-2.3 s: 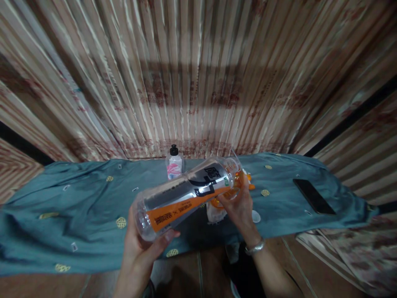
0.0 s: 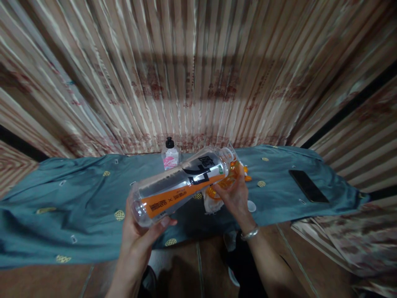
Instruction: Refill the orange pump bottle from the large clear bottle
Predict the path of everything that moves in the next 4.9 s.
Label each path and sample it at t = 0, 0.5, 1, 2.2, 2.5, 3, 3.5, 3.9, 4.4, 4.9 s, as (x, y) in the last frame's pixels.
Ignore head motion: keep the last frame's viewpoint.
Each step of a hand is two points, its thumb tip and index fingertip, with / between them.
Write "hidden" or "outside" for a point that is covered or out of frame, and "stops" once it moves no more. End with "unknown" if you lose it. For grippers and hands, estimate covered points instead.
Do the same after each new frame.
left hand: (172, 210)/(151, 186) (172, 210)/(147, 182) stops

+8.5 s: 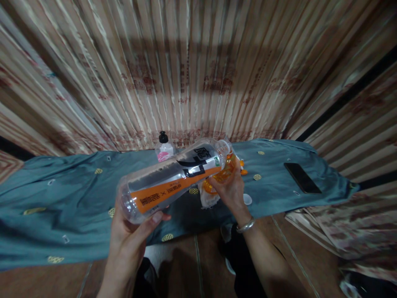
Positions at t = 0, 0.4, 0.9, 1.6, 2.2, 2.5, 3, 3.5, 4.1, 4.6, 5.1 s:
left hand: (165, 204)/(141, 176) (165, 203)/(140, 176) (165, 204)/(140, 176) (165, 204)/(140, 176) (164, 203)/(143, 179) (164, 203)/(144, 182) (165, 205)/(144, 181) (165, 204)/(144, 181) (164, 205)/(144, 183) (163, 205)/(143, 180) (164, 206)/(144, 185)

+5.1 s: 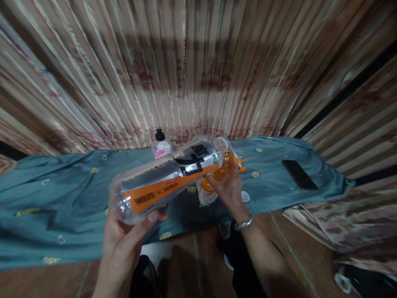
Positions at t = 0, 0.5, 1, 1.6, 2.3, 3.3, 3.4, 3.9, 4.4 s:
left hand: (160, 205)/(140, 184) (159, 205)/(140, 186) (159, 205)/(140, 189) (159, 204)/(140, 185) (160, 204)/(141, 186) (163, 207)/(140, 180) stops

